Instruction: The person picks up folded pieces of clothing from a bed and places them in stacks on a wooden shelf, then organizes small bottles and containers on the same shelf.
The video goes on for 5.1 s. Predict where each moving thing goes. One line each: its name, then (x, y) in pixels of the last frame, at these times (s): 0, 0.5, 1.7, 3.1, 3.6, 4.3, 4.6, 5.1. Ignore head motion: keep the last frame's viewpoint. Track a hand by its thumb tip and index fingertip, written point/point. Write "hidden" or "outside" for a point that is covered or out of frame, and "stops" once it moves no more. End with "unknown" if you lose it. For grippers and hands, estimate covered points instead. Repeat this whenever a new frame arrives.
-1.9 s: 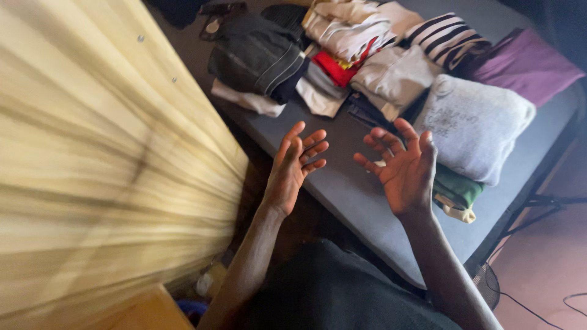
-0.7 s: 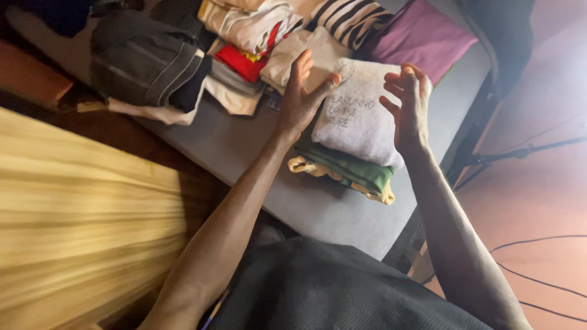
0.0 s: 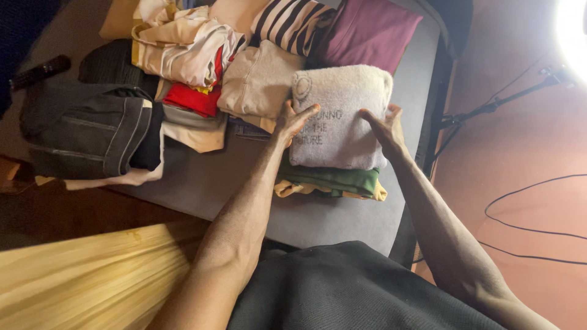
light grey printed sweatshirt: (341, 116) (343, 116) (319, 148) outside outside outside outside outside
left hand: (319, 108)/(302, 100) (313, 107)/(306, 106) (269, 144)/(273, 130) outside outside outside outside outside
right hand: (361, 113)/(390, 107) (369, 111)/(387, 115) (362, 139)/(349, 135) outside outside outside outside outside

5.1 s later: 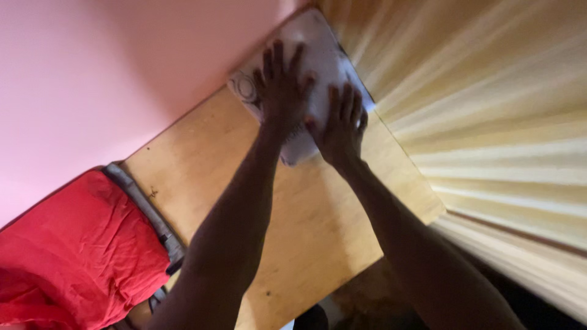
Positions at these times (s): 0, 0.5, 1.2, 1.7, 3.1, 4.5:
left hand: (315, 78)/(300, 46) (331, 116)/(324, 81) outside outside outside outside
right hand: (305, 118)/(336, 83) (339, 196)/(367, 169) outside outside outside outside

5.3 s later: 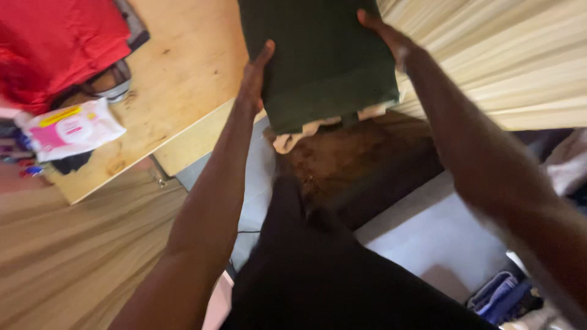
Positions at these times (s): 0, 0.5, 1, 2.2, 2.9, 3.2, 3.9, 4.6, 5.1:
folded green and cream clothes: (323, 55) (313, 34) (294, 24) outside stops
folded blue jeans: (487, 315) (487, 315) (487, 315) (487, 315) (487, 315) (487, 315) outside (509, 323) (494, 325)
left hand: (271, 43)/(283, 43) outside outside (315, 21)/outside (487, 233)/(531, 222) (505, 293)/(545, 282) (527, 310)/(540, 280) (526, 322)/(548, 291) outside/(527, 320)

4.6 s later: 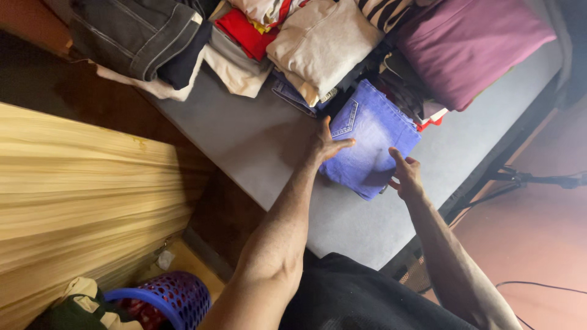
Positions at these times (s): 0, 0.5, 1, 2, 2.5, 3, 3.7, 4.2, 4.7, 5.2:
folded blue jeans: (369, 139) (363, 170) (283, 232) outside outside outside outside outside outside outside
left hand: (353, 145)/(326, 117) (354, 174)/(342, 157) (246, 262)/(250, 233) outside outside outside outside outside outside outside
right hand: (394, 151)/(394, 158) (390, 168)/(378, 172) (309, 223)/(303, 217) outside outside outside outside outside outside outside

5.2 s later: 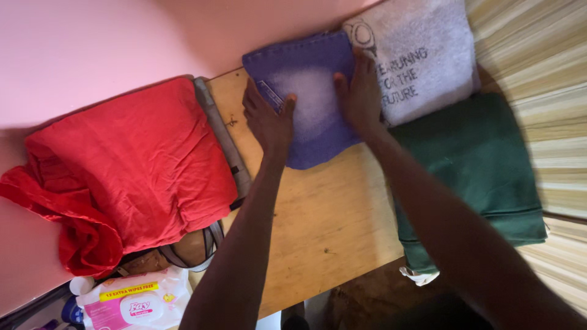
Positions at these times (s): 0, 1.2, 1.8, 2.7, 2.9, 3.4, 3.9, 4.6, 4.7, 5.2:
folded green and cream clothes: (468, 176) (468, 176) (468, 176) (468, 176) (468, 176) (468, 176) (468, 176) (449, 182) (440, 181) (454, 183)
folded blue jeans: (307, 98) (303, 79) stops
left hand: (295, 97)/(245, 81) (313, 101)/(297, 71) (418, 49)/(420, 10) (452, 9)/outside (448, 11)/outside (461, 49)/(473, 7) (492, 166)/(506, 138) (491, 174)/(509, 144) (484, 196)/(505, 160) (442, 275)/(486, 231)
right hand: (331, 76)/(354, 49) (315, 84)/(325, 51) (429, 36)/(461, 10) (437, 29)/(465, 3) (435, 30)/(463, 3) (470, 114)/(509, 89) (489, 154)/(520, 132) (492, 236)/(481, 235) (491, 237)/(473, 228) (474, 223)/(470, 225)

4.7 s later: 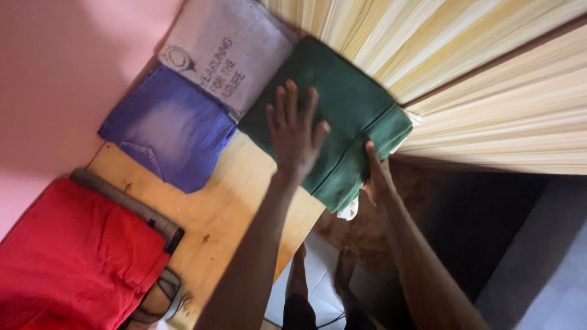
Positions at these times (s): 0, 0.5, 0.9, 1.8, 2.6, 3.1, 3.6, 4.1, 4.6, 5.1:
folded green and cream clothes: (326, 122) (329, 121) (338, 125) (381, 141) stops
left hand: (327, 126)/(313, 93) (353, 202)/(350, 150) (358, 204)/(354, 151) outside outside outside outside outside outside outside
right hand: (369, 145)/(371, 139) (358, 140)/(367, 139) (376, 162)/(387, 154) outside outside outside outside outside outside outside

